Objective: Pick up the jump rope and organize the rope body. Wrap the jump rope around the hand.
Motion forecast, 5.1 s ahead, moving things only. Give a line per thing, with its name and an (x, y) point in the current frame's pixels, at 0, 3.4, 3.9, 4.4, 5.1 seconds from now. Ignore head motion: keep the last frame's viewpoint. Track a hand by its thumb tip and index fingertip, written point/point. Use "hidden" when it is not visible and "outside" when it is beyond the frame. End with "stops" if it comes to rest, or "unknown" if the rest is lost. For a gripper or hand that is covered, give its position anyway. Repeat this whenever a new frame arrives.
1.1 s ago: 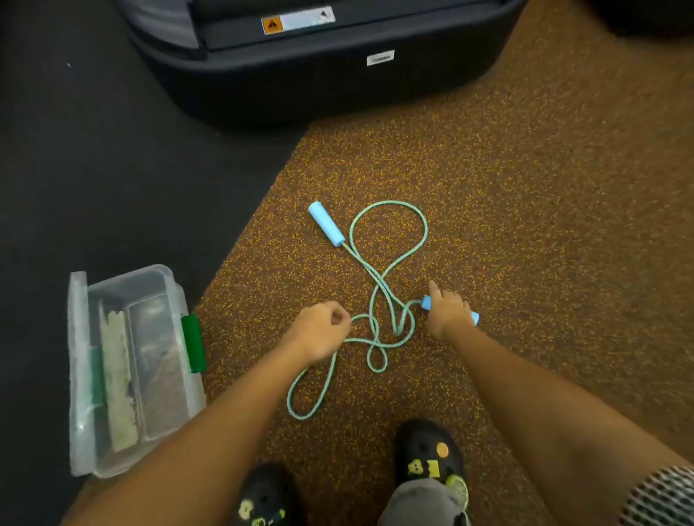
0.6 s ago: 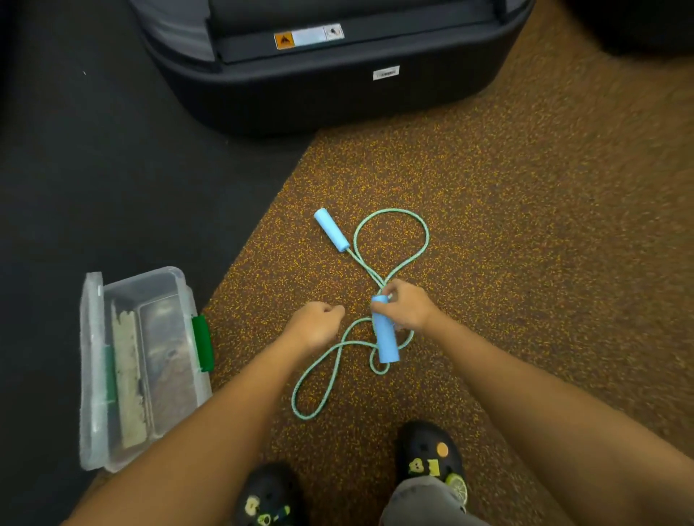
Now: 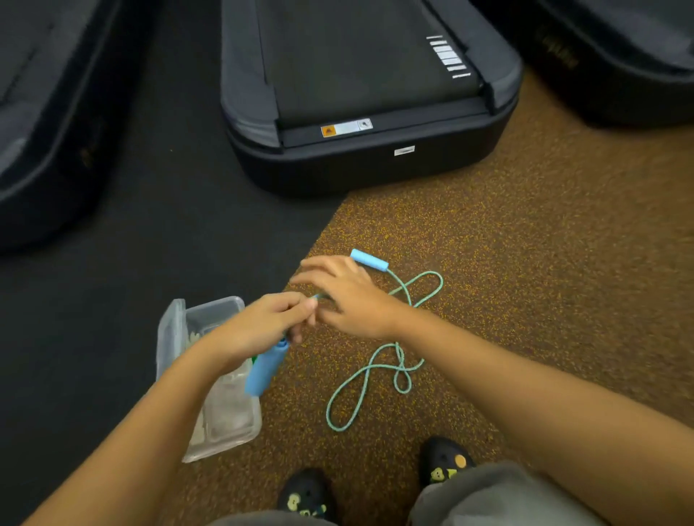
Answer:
green jump rope with blue handles: (374, 336) (224, 197) (348, 247) (305, 269) (293, 248)
right hand: (311, 306)/(298, 282) (389, 255)/(405, 266) (344, 156)/(333, 169) (317, 263)/(321, 277) (300, 351)/(296, 317)

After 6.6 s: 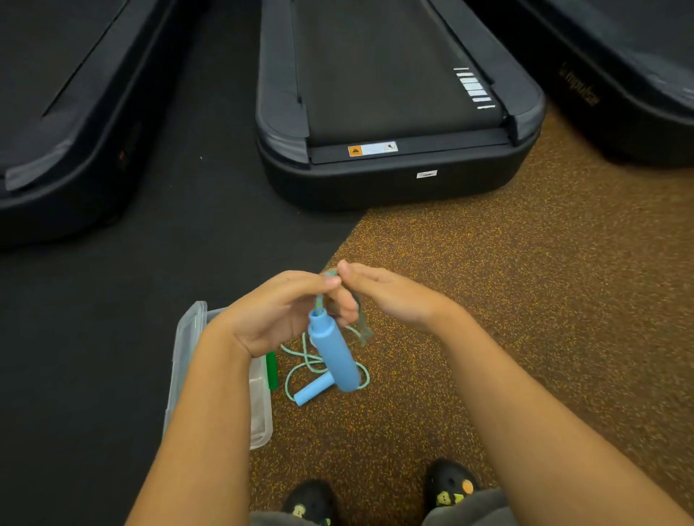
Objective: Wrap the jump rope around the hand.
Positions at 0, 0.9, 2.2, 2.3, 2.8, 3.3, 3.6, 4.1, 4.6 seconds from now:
green jump rope with blue handles: (331, 345) (314, 333) (314, 336) (315, 336) (333, 321) (314, 312) (318, 323) (339, 309) (309, 276)
left hand: (350, 285)/(350, 314) (253, 233)/(280, 219) (268, 235)/(282, 218) (296, 242)/(318, 233) (329, 241)/(339, 300) (278, 228)/(301, 210) (317, 250)/(336, 241) (348, 246)/(357, 293) (277, 223)/(311, 203)
right hand: (337, 267)/(326, 302) (337, 290)/(343, 315) (336, 302)/(342, 325) (330, 298)/(336, 324) (336, 250)/(361, 273) (331, 293)/(334, 312) (320, 300)/(329, 321) (343, 247)/(370, 273) (341, 286)/(349, 312)

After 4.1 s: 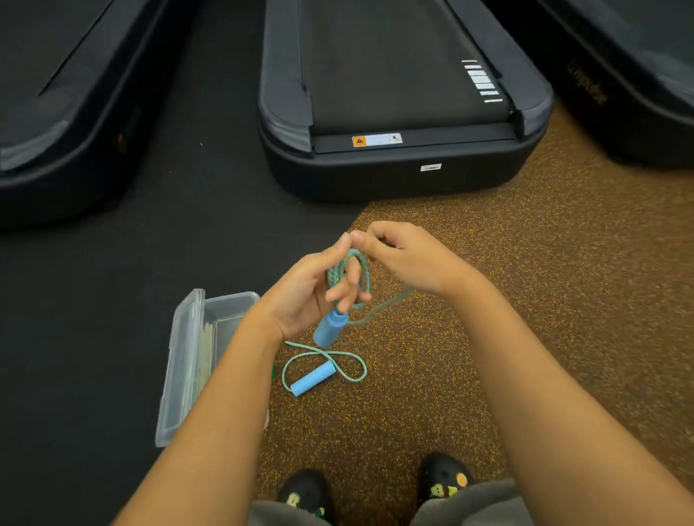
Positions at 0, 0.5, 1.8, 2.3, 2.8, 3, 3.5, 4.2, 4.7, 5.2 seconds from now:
green jump rope with blue handles: (342, 298) (311, 264) (307, 252) (358, 295) (331, 260) (314, 250) (348, 277) (320, 240) (353, 270) (292, 230)
left hand: (353, 233)/(361, 282) (279, 208)/(315, 189) (254, 202)/(318, 203) (339, 233)/(398, 309) (304, 203)/(366, 215) (285, 208)/(324, 204) (363, 239)/(369, 283) (356, 239)/(340, 212) (360, 229)/(363, 263) (272, 185)/(303, 174)
right hand: (347, 236)/(374, 263) (343, 275)/(351, 302) (350, 261)/(371, 294) (347, 250)/(375, 277) (355, 243)/(369, 277) (350, 264)/(365, 290) (362, 235)/(376, 257) (355, 264)/(356, 287) (357, 218)/(377, 249) (358, 257)/(368, 288)

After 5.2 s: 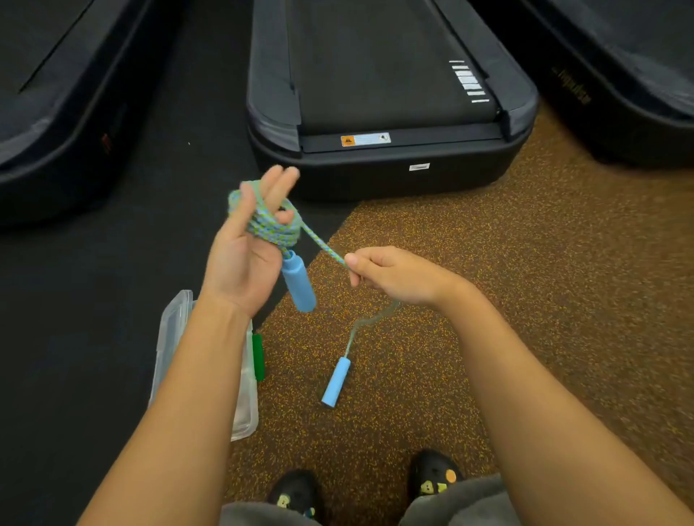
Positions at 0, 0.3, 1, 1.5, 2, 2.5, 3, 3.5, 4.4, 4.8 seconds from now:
green jump rope with blue handles: (276, 230) (316, 227) (350, 287) (330, 256) (301, 237) (336, 262) (349, 267) (301, 238) (346, 274) (349, 282)
left hand: (255, 185)/(286, 173) (338, 224)/(360, 231) (361, 229)/(396, 285) (317, 206)/(331, 233) (293, 206)/(311, 193) (347, 235)/(370, 257) (352, 234)/(351, 262) (289, 202)/(314, 199) (344, 221)/(367, 288) (356, 254)/(346, 281)
right hand: (344, 256)/(353, 287) (338, 256)/(344, 284) (339, 245)/(364, 254) (345, 233)/(352, 264) (329, 278)/(332, 294) (351, 254)/(355, 268) (348, 219)/(348, 235) (333, 274)/(339, 284) (342, 250)/(356, 255) (342, 237)/(352, 236)

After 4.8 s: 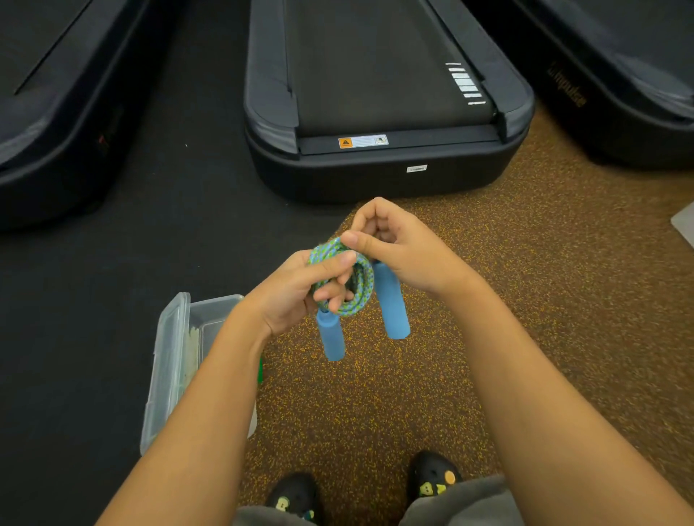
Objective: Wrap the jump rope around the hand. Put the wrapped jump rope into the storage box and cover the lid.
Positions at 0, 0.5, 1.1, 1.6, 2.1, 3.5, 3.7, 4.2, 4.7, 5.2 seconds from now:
green jump rope with blue handles: (347, 284) (343, 280) (338, 283) (359, 262) (348, 268) (343, 268) (315, 278) (197, 337) (152, 389) (165, 362)
left hand: (354, 256)/(344, 283) (345, 244)/(340, 273) (345, 243)/(358, 256) (344, 279)/(353, 268) (310, 232)/(316, 225) (374, 318)/(362, 277) (358, 318)/(352, 289) (258, 292)/(283, 274) (212, 294)/(230, 298) (155, 341)/(166, 351)
right hand: (340, 240)/(350, 238) (344, 220)/(325, 277) (327, 264)/(324, 253) (354, 241)/(347, 238) (342, 246)/(334, 236) (345, 241)/(334, 238) (331, 246)/(321, 239) (280, 264)/(269, 250) (219, 300)/(217, 301) (206, 337)/(214, 339)

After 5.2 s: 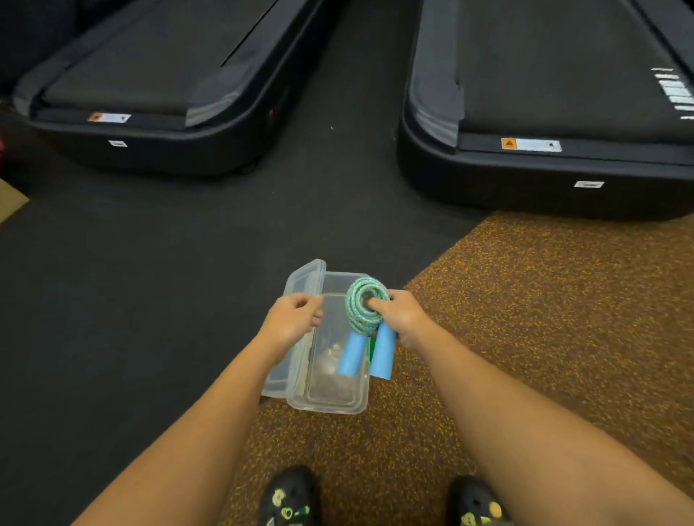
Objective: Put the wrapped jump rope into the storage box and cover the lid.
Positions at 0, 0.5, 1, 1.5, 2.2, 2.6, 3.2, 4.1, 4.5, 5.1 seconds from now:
green jump rope with blue handles: (368, 318) (335, 324) (327, 321) (325, 317) (315, 326) stops
clear plastic box lid: (295, 329) (295, 329) (295, 329) (295, 329) (291, 325) (288, 319) (324, 328) (329, 332) stops
left hand: (320, 296)/(326, 308) (340, 331)/(342, 325) (343, 345)/(312, 325) (343, 348)/(318, 324) (268, 322)/(274, 317) (258, 330)/(262, 327) (295, 330)/(292, 322) (295, 336)/(301, 339) (294, 339)/(301, 340) (303, 331)/(287, 336)
right hand: (359, 305)/(363, 310) (339, 322)/(342, 324) (330, 324)/(336, 327) (339, 317)/(345, 304) (299, 310)/(318, 317) (310, 327)/(312, 314) (354, 330)/(356, 323) (366, 339)/(368, 345) (366, 341)/(370, 346) (359, 341)/(388, 333)

